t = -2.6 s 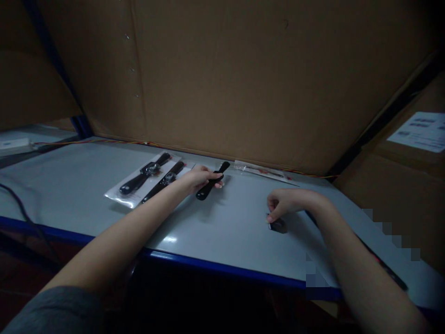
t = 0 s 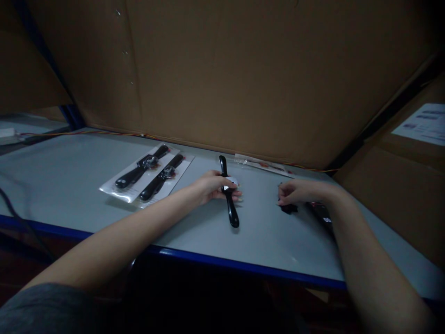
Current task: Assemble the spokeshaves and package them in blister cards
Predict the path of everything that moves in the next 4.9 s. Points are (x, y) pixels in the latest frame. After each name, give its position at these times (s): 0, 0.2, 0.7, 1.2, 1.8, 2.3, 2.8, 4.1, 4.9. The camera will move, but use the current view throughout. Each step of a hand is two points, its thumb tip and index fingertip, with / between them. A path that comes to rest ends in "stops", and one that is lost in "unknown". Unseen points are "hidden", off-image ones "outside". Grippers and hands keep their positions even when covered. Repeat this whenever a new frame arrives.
small black cap iron: (289, 208) (281, 192) (247, 187) (241, 180) (249, 176) (240, 186) (235, 191) stops
small metal thumb screw: (281, 186) (281, 186) (281, 186) (281, 186) (281, 186) (281, 186) (281, 186) (245, 180) (230, 184)
left hand: (238, 187)/(234, 177) (237, 184)/(235, 179) (235, 176)/(238, 181) (237, 178)/(243, 183) (239, 192)/(239, 182) (239, 192)/(240, 183) (234, 187)/(240, 185) (233, 184)/(240, 185) (232, 181)/(238, 182)
right hand: (278, 205)/(286, 204) (269, 188)/(273, 188) (245, 181)/(248, 180) (241, 177)/(241, 174) (249, 172)/(247, 171) (239, 180)/(247, 179) (231, 183)/(240, 179) (247, 180)/(251, 176) (234, 187)/(232, 187)

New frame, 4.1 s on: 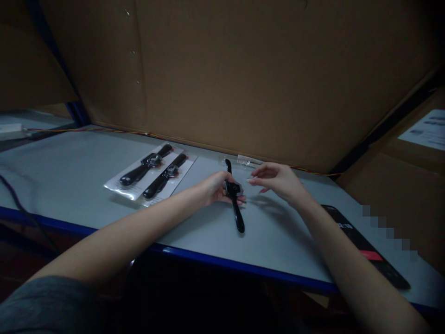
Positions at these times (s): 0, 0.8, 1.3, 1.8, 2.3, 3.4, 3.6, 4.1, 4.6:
small metal thumb screw: (248, 181) (234, 185) (235, 180) (234, 182) (237, 182) (241, 184) stops
left hand: (236, 185)/(243, 186) (235, 181)/(241, 183) (234, 179)/(241, 181) (233, 176)/(237, 179) (233, 175)/(238, 178) (240, 196)/(245, 185) stops
right hand: (250, 181)/(253, 177) (237, 187)/(235, 188) (239, 182)/(236, 179) (238, 184)/(235, 185) (241, 185)/(234, 183) (242, 180)/(239, 184) (244, 181)/(244, 186) (244, 179)/(244, 189) (243, 178)/(245, 190)

